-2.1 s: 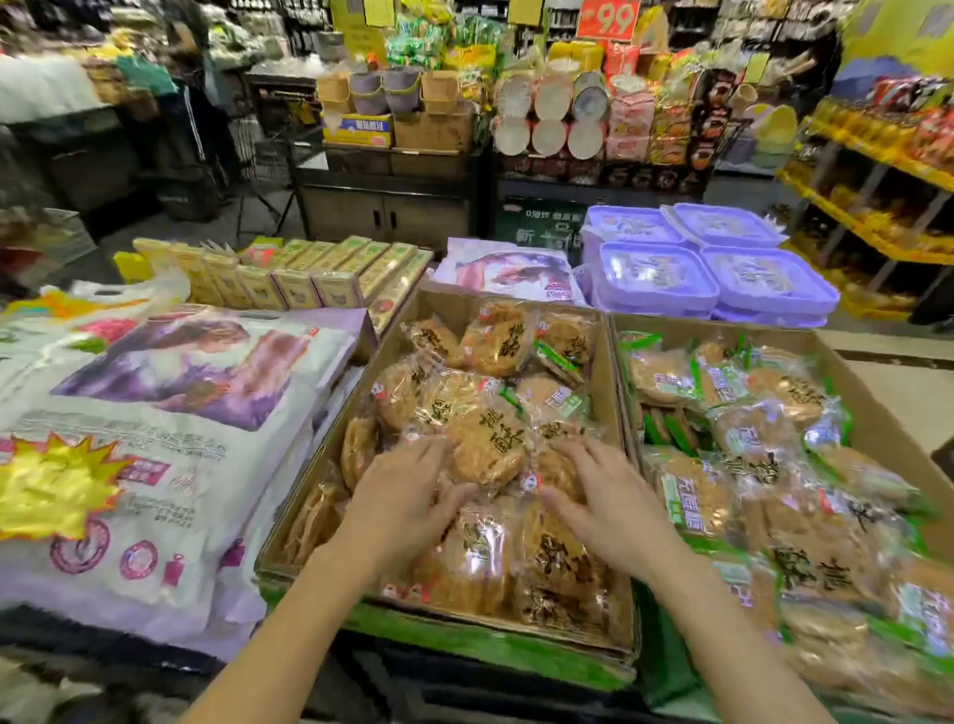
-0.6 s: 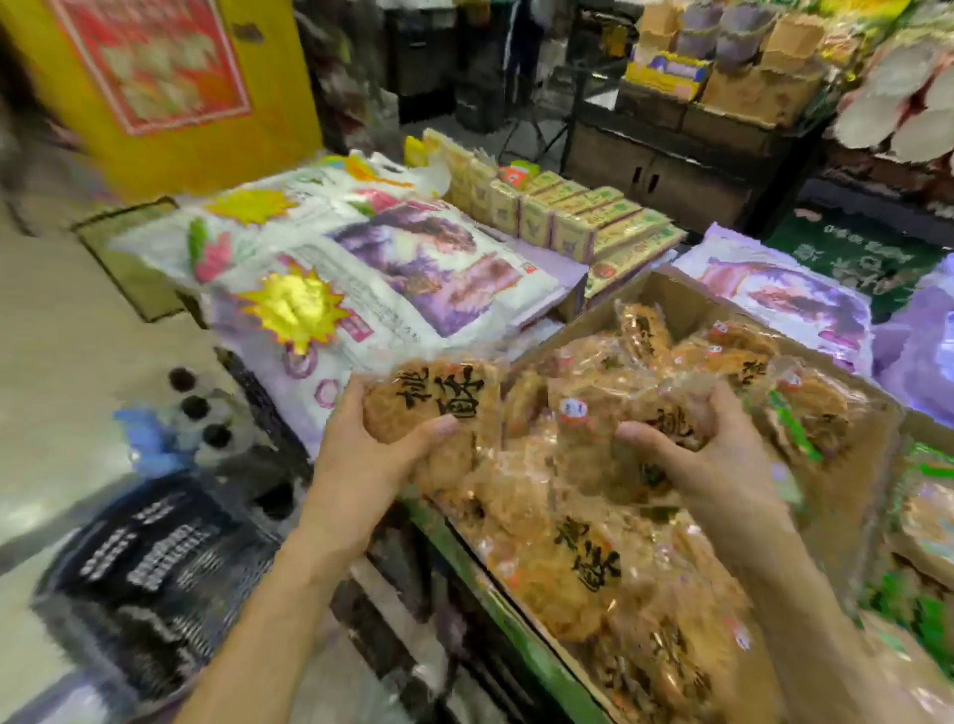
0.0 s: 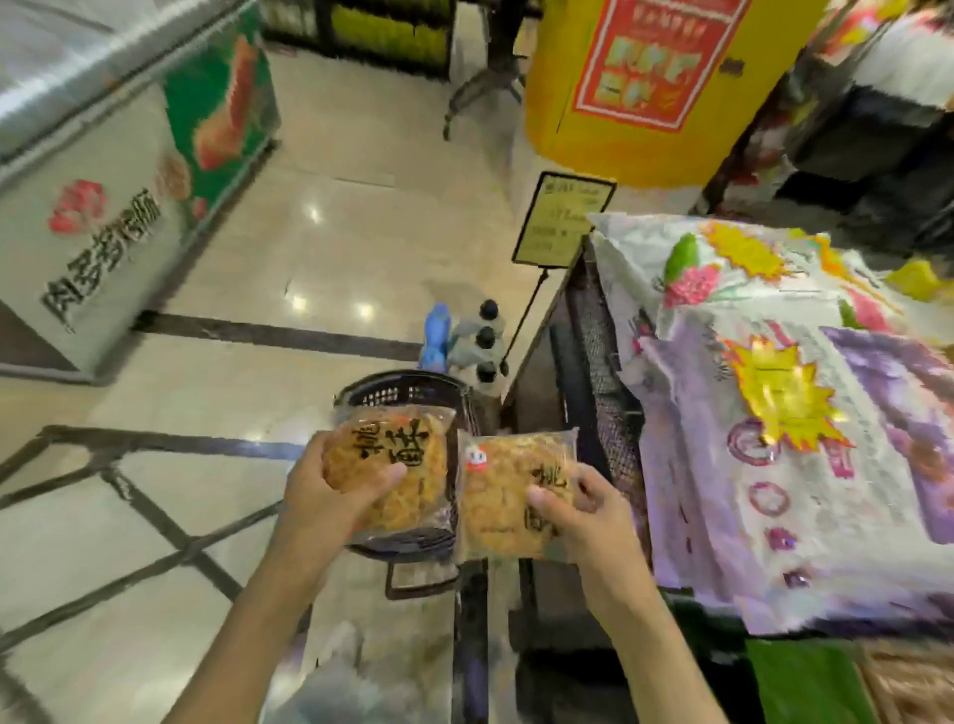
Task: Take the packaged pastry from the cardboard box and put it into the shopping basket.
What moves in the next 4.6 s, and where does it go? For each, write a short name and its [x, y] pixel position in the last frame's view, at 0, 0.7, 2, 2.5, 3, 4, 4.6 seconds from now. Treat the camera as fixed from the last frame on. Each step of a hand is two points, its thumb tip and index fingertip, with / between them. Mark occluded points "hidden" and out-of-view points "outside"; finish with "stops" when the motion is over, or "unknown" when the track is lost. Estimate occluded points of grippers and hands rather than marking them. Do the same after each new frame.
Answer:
clear-wrapped round pastry: [388, 469] [386, 397] [386, 455] [388, 448] hidden hidden hidden
clear-wrapped round pastry: [516, 494] [451, 416] [421, 460] [419, 451] hidden hidden hidden
left hand: [416, 473]/[370, 435] [395, 392]/[373, 382] [399, 467]/[375, 446] [394, 462]/[382, 440] [433, 365]/[435, 358] outside outside
right hand: [523, 501]/[539, 478] [456, 401]/[459, 394] [411, 459]/[430, 447] [414, 444]/[430, 433] [485, 365]/[503, 353] outside outside

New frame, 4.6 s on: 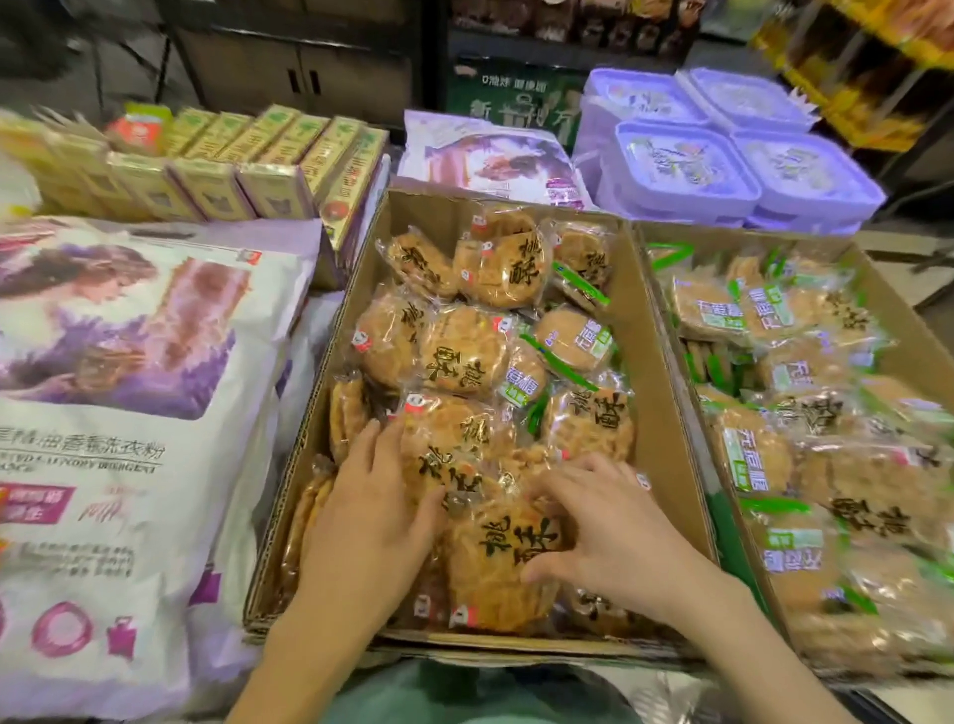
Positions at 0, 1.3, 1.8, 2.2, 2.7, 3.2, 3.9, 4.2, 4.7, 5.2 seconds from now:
clear-wrapped round pastry: [422, 560] outside hidden hidden outside outside outside outside outside outside
clear-wrapped round pastry: [502, 560] outside hidden hidden outside outside outside outside outside outside
right hand: [510, 573]/[516, 489] outside unknown

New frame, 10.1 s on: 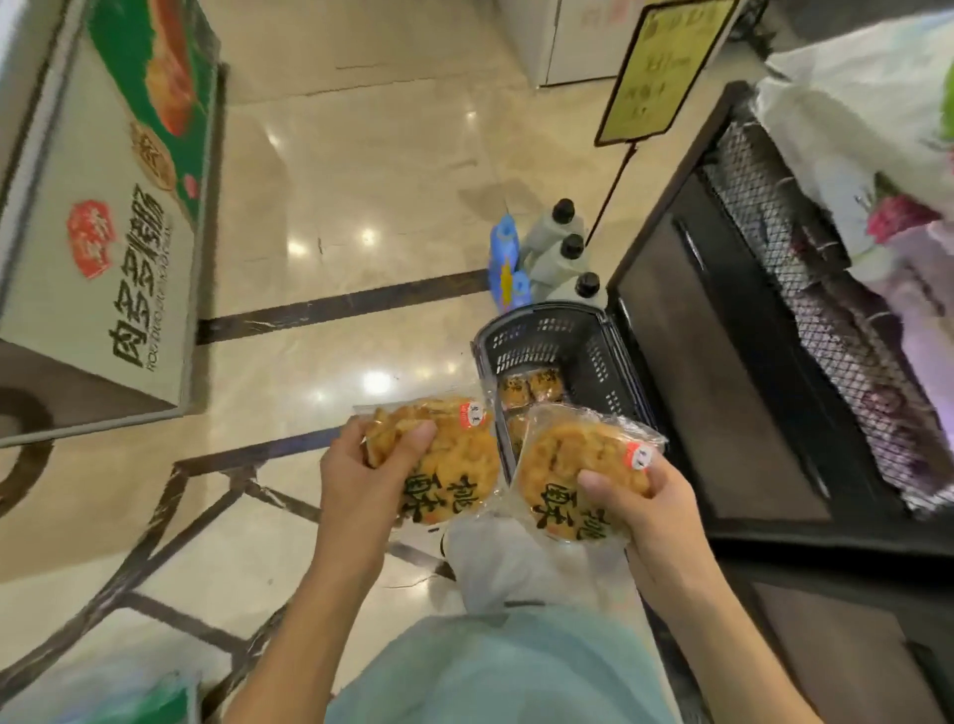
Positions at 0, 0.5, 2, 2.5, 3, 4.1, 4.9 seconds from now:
clear-wrapped round pastry: [434, 460] [592, 329] [534, 405] [534, 405] [544, 452] [555, 454] hidden
clear-wrapped round pastry: [581, 475] [657, 431] [571, 447] [569, 442] [573, 445] [573, 445] hidden
left hand: [435, 426]/[417, 416] [605, 316]/[599, 307] [542, 411]/[542, 407] [542, 412]/[541, 408] [549, 464]/[556, 463] [544, 460]/[567, 459] outside
right hand: [579, 484]/[588, 447] [647, 427]/[673, 426] [555, 446]/[586, 437] [553, 445]/[584, 431] [595, 467]/[603, 467] [579, 474]/[599, 471] outside

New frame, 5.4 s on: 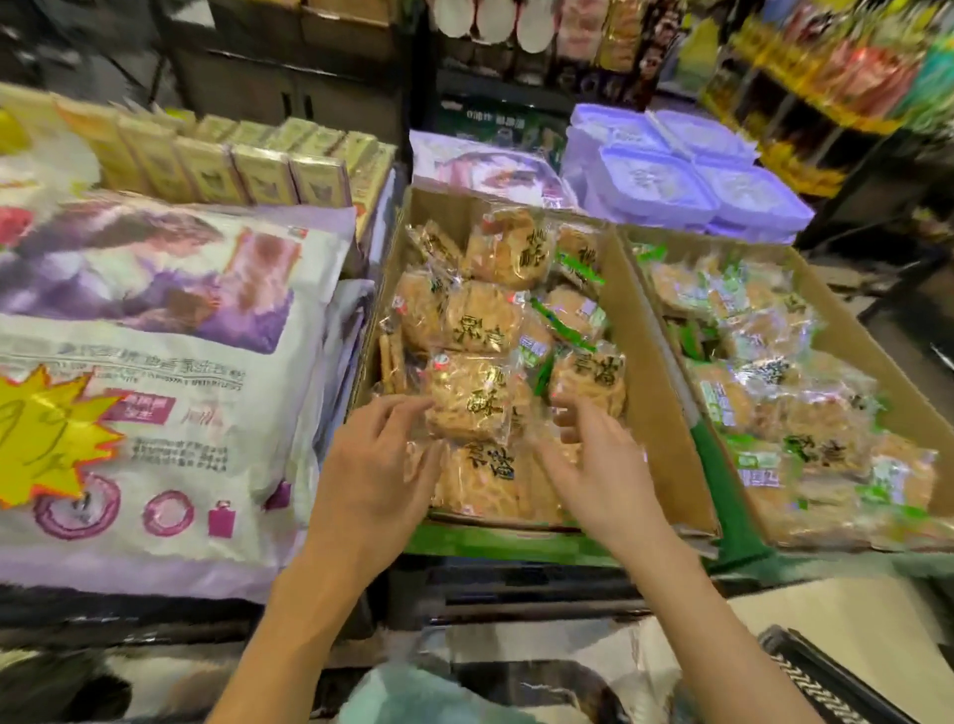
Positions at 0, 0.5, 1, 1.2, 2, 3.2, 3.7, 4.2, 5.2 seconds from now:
clear-wrapped round pastry: hidden hidden [498, 392] [496, 395] [408, 545] hidden outside outside outside
clear-wrapped round pastry: [470, 394] [484, 382] [614, 372] [608, 372] [561, 422] hidden outside outside outside
left hand: [436, 441]/[429, 405] [441, 391]/[432, 350] [514, 397]/[463, 369] [513, 400]/[455, 365] [411, 547]/[337, 547] unknown
right hand: [530, 433]/[550, 402] [490, 396]/[517, 376] [621, 392]/[631, 367] [612, 392]/[623, 366] [583, 428]/[538, 384] unknown

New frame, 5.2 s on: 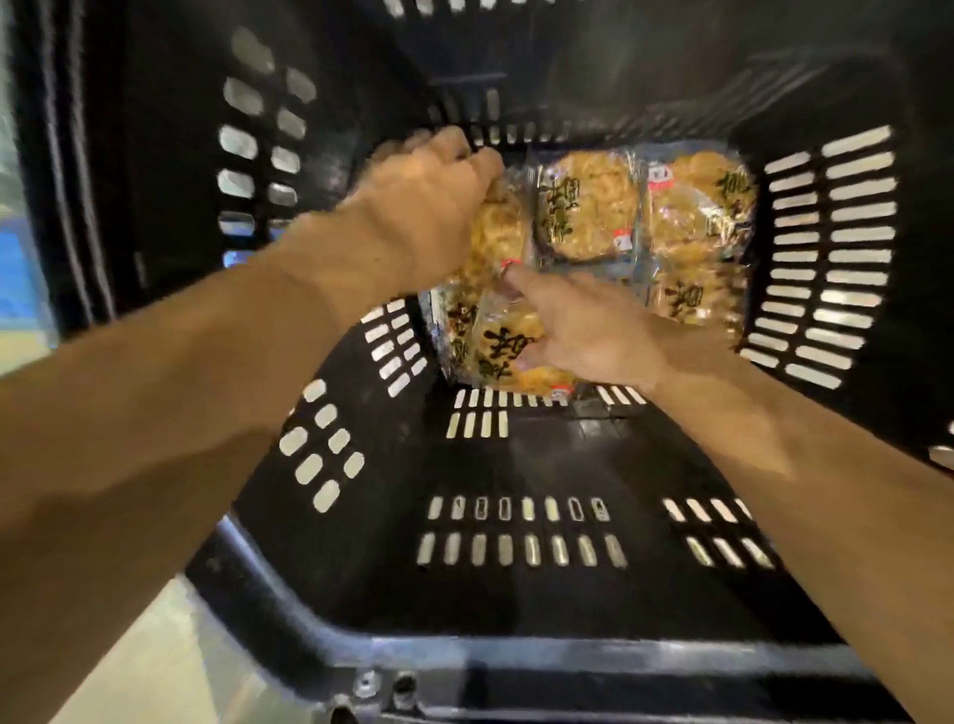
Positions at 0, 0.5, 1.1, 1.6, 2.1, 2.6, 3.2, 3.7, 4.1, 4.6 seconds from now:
clear-wrapped round pastry: [519, 340] [482, 331] [490, 442] hidden hidden hidden hidden hidden hidden hidden
left hand: [452, 215]/[483, 163] [344, 396]/[320, 302] [353, 579]/[346, 368] unknown
right hand: [512, 366]/[502, 295] [503, 357]/[470, 272] [605, 463]/[629, 304] unknown

